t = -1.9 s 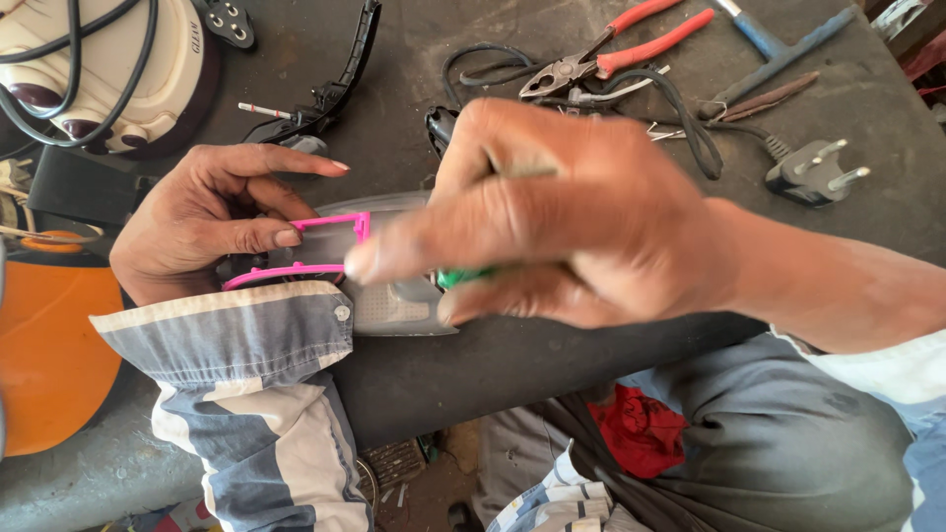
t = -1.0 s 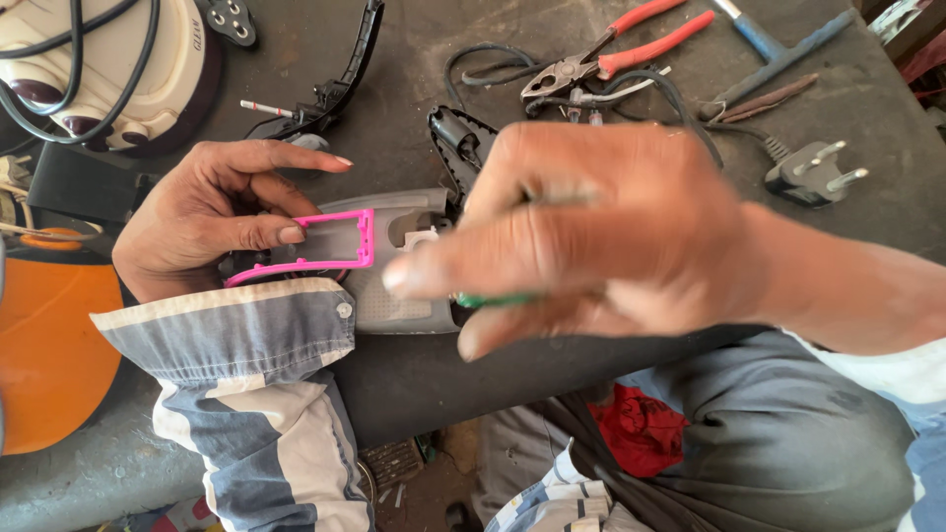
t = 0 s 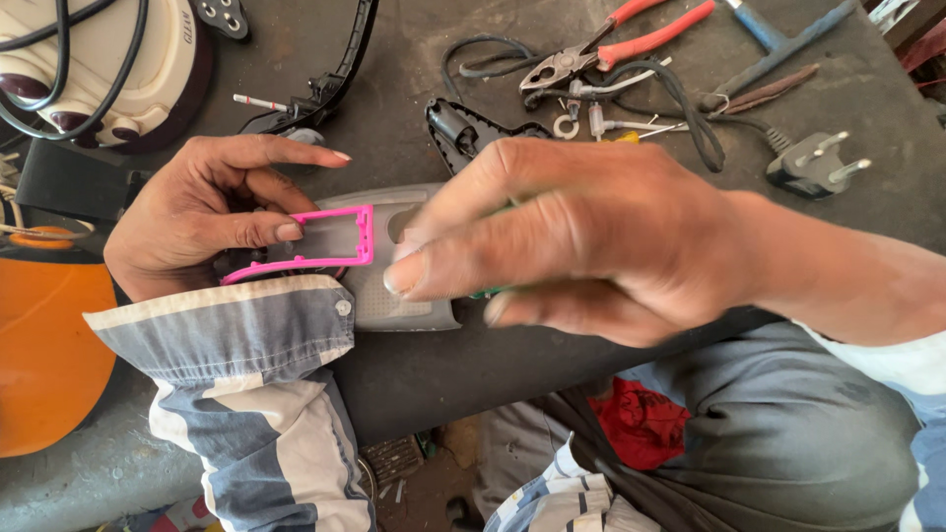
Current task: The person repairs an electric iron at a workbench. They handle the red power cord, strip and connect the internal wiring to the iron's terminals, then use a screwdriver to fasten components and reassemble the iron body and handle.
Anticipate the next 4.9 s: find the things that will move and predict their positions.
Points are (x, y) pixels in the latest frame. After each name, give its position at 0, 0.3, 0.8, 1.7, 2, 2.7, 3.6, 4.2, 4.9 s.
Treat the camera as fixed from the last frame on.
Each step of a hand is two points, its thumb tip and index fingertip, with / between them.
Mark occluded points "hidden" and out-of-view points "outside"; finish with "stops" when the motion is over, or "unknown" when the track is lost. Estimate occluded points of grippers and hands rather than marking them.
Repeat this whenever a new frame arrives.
grey and pink electric iron: (337, 260) (338, 260) (338, 262) (338, 257) (341, 254) (340, 251) (322, 274) (329, 276) (329, 278)
green-handled screwdriver: (485, 293) (522, 214) (545, 194) hidden outside (559, 75) (570, 96) stops
black plastic rear cover: (470, 140) (470, 140) (470, 140) (470, 140) (470, 140) (470, 140) (484, 181) (467, 143) (473, 142)
left hand: (298, 232)/(337, 166) (297, 232)/(335, 168) (296, 229)/(341, 163) (295, 238)/(336, 163) (296, 239)/(335, 157) (319, 275)/(363, 163) (282, 279)/(348, 179) (254, 259)/(351, 183) (246, 254)/(348, 189)
right hand: (487, 318)/(429, 283) (494, 317)/(438, 283) (501, 345)/(429, 311) (596, 182)/(591, 84) (694, 35)/outside (568, 164)/(546, 135) (553, 209)/(514, 169) (532, 191)/(523, 179) (536, 219)/(540, 195)

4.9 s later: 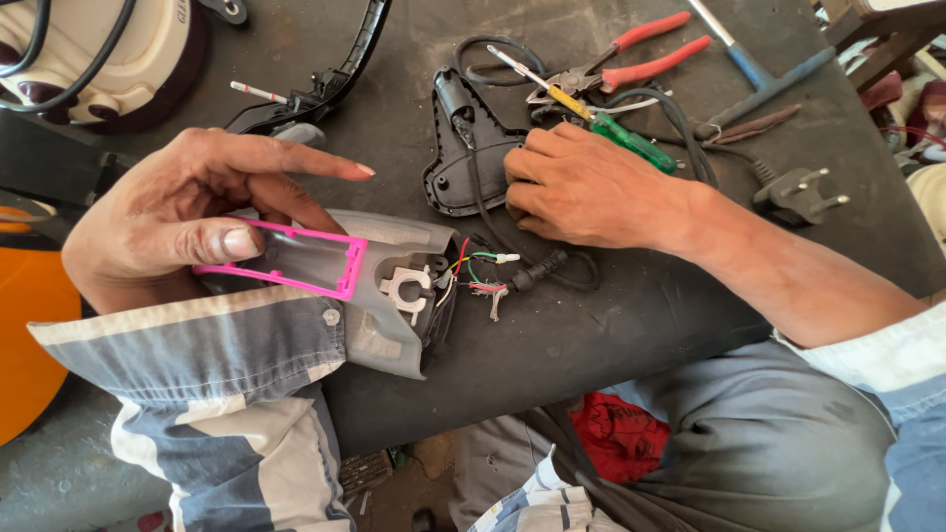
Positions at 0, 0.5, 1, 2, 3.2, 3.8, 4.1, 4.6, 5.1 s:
left hand: (244, 253)/(347, 190) (269, 249)/(361, 181) (294, 219)/(366, 165) (297, 237)/(382, 172) (297, 232)/(392, 168) (295, 230)/(393, 170) (292, 233)/(388, 172) (298, 233)/(390, 171) (300, 232)/(390, 174)
right hand: (526, 231)/(532, 208) (511, 260)/(485, 242) (504, 273)/(467, 258) (500, 258)/(477, 248) (469, 265)/(468, 252) (467, 261)/(463, 255) (464, 264)/(467, 257) (461, 264)/(463, 250) (474, 266)/(463, 250)

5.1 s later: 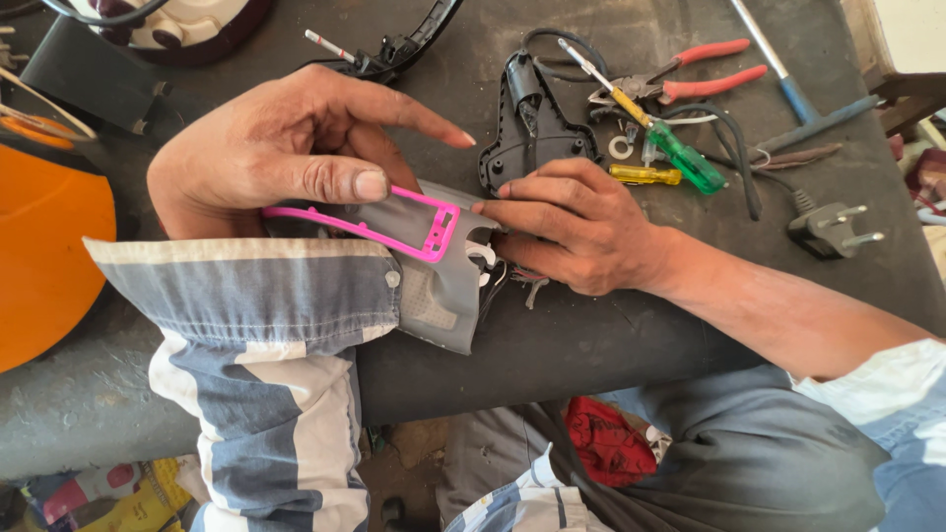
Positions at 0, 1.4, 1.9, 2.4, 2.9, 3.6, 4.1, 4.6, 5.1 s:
green-handled screwdriver: (652, 127) (747, 28) (640, 218) (612, 221) (604, 217) (596, 193) (592, 212) (607, 199) (601, 198)
right hand: (509, 256)/(501, 238) (789, 94)/(780, 56) (723, 188)/(646, 187) (648, 223)/(703, 144) (623, 218)/(677, 135) (593, 231)/(626, 102) (601, 216)/(609, 111) (609, 199)/(636, 91) (596, 203)/(641, 85)

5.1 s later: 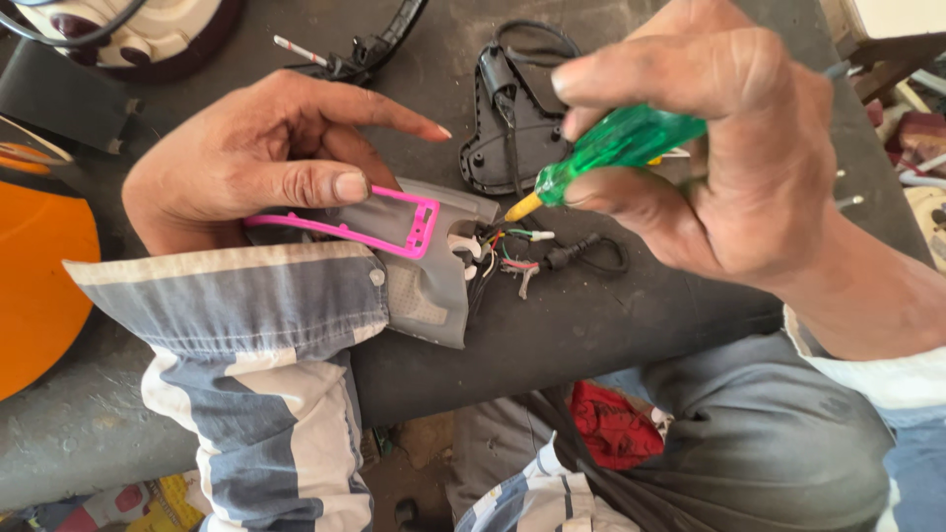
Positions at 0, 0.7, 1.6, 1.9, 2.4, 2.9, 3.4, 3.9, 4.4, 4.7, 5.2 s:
green-handled screwdriver: (569, 174) (573, 182) (572, 187) (576, 194) (566, 198) (566, 208) (564, 209) (567, 204) (558, 203) stops
left hand: (360, 196)/(436, 143) (365, 202)/(433, 154) (358, 212)/(433, 155) (361, 209)/(431, 154) (362, 213)/(427, 152) (355, 207)/(430, 152) (363, 202)/(426, 152) (355, 207)/(433, 157) (365, 201)/(422, 150) (352, 211)/(430, 153) (354, 216)/(426, 153)
right hand: (571, 184)/(602, 61) (588, 210)/(598, 94) (618, 205)/(587, 120) (583, 230)/(586, 110) (598, 222)/(601, 129) (610, 234)/(572, 166) (593, 226)/(566, 119) (586, 250)/(550, 163) (592, 225)/(589, 141) (618, 207)/(567, 119) (599, 227)/(545, 125)

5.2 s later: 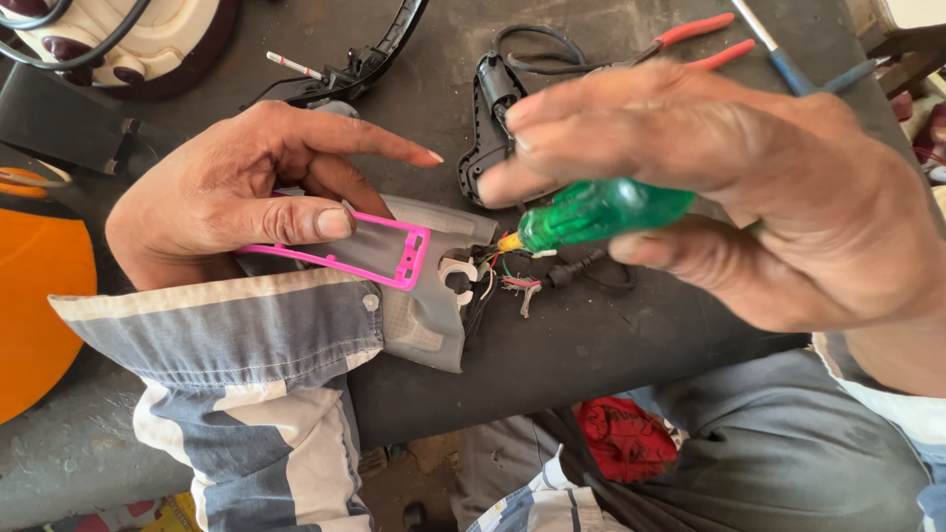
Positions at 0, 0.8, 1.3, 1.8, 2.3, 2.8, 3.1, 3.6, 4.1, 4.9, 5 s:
grey and pink electric iron: (374, 272) (375, 272) (375, 266) (377, 265) (375, 262) (346, 261) stops
green-handled screwdriver: (554, 225) (548, 234) (535, 242) (530, 244) (556, 223) (760, 67) (733, 134) (715, 166) (644, 231) hidden hidden
left hand: (347, 240)/(424, 168) (350, 234)/(423, 169) (357, 223)/(425, 158) (360, 216)/(435, 166) (357, 222)/(425, 160) (223, 129)/(314, 52) (228, 80)/(291, 24) (249, 77)/(297, 29) (246, 81)/(292, 20) stops
right hand: (601, 251)/(542, 147) (580, 273)/(567, 200) (549, 271)/(543, 146) (583, 265)/(569, 184) (571, 211)/(598, 107) (826, 32)/(842, 1) (782, 121)/(798, 101) (748, 182)/(752, 143) (637, 252)/(632, 223) (576, 284)/(553, 254) (582, 283)/(558, 259)

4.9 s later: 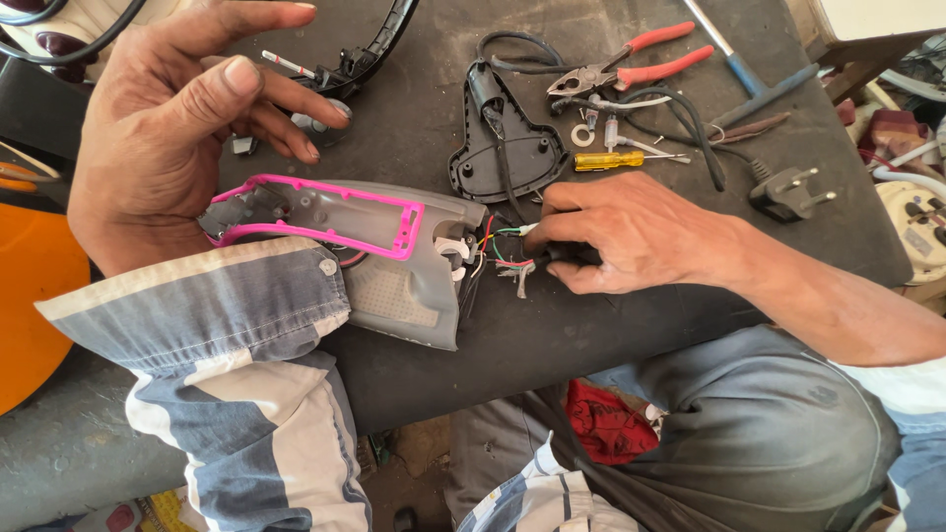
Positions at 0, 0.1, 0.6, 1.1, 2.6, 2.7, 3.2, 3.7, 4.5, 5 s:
grey and pink electric iron: (340, 248) (340, 248) (340, 248) (340, 248) (341, 249) (344, 250) (373, 207) (374, 174) (366, 164) (358, 168)
black power cord with sleeve: (562, 253) (562, 253) (576, 241) (571, 256) (494, 274) (497, 269) (549, 201) (552, 230) (569, 233) (569, 233)
left hand: (248, 73)/(290, 17) (250, 68)/(289, 15) (255, 69)/(294, 17) (256, 76)/(295, 18) (303, 230)/(349, 92) (315, 252)/(378, 105) (373, 147)/(378, 47) (363, 87)/(363, 6) (338, 69)/(350, 24) (338, 94)/(338, 19)
right hand: (559, 273)/(537, 245) (564, 271)/(542, 249) (571, 275)/(540, 241) (566, 287)/(537, 253) (490, 289)/(483, 265) (493, 285)/(484, 263) (522, 222)/(505, 189) (531, 197)/(506, 151) (599, 129)/(573, 94) (573, 196)/(560, 164)

